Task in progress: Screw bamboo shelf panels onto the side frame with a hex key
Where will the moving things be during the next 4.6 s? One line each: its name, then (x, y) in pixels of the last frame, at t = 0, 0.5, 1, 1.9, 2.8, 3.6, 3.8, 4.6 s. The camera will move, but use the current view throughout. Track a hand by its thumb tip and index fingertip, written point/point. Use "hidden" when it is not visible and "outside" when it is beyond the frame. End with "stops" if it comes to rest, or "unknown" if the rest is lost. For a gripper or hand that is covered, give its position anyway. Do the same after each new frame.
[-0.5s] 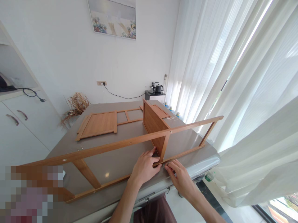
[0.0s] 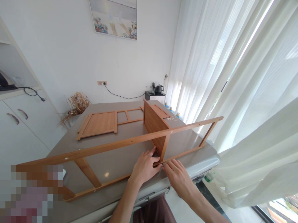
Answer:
right hand: (165, 168)/(165, 172) (167, 164)/(171, 174) (167, 166)/(170, 175) (167, 164)/(169, 173) (168, 167)/(168, 174) (164, 168)/(165, 173) (165, 165)/(167, 173) (167, 167)/(168, 174)

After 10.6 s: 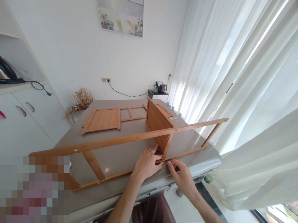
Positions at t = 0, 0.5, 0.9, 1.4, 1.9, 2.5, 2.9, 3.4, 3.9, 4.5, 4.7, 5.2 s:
right hand: (169, 162)/(171, 172) (169, 164)/(170, 171) (167, 165)/(167, 171) (166, 168)/(165, 171) (168, 163)/(170, 171) (170, 163)/(171, 170) (169, 166)/(167, 168) (167, 165)/(164, 169) (168, 161)/(170, 170) (169, 165)/(169, 171) (168, 165)/(167, 169) (167, 164)/(165, 168)

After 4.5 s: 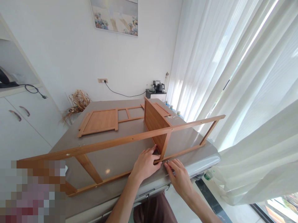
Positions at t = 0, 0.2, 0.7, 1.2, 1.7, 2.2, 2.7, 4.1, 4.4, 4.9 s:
right hand: (167, 165)/(167, 171) (166, 164)/(165, 169) (165, 164)/(164, 168) (165, 166)/(163, 170) (166, 162)/(166, 165) (169, 162)/(169, 168) (168, 162)/(168, 168) stops

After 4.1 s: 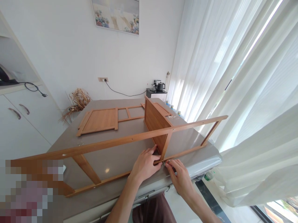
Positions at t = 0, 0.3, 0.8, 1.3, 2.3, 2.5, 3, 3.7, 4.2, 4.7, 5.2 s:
right hand: (168, 165)/(167, 169) (166, 166)/(165, 170) (166, 162)/(166, 169) (168, 164)/(166, 168) (165, 168)/(163, 171) (164, 167)/(163, 171) (167, 162)/(166, 169) (168, 164)/(167, 170) (166, 171)/(162, 168) (167, 167)/(165, 171) (168, 167)/(165, 170)

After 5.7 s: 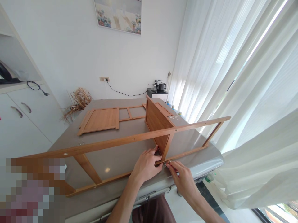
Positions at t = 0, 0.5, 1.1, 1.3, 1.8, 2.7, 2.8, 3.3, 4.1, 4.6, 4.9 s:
small metal hex key: (166, 164) (164, 163) (167, 162) (166, 164) (167, 164) (164, 163) (165, 164) (165, 163) (172, 160) (173, 154) (170, 151)
left hand: (161, 164)/(163, 162) (162, 165)/(163, 162) (162, 164)/(163, 163) (162, 164)/(164, 162) (162, 164)/(164, 161) (162, 164)/(162, 163) (161, 164)/(162, 163) (162, 164)/(163, 162) (164, 163)/(164, 160) (161, 163)/(161, 155) (160, 164)/(161, 158)
right hand: (170, 165)/(167, 169) (168, 170)/(164, 171) (169, 163)/(167, 168) (170, 163)/(168, 167) (170, 164)/(169, 170) (167, 167)/(165, 169) (168, 166)/(165, 168) (168, 165)/(166, 167) (176, 162)/(173, 165) (176, 156)/(173, 157) (173, 153)/(169, 154)

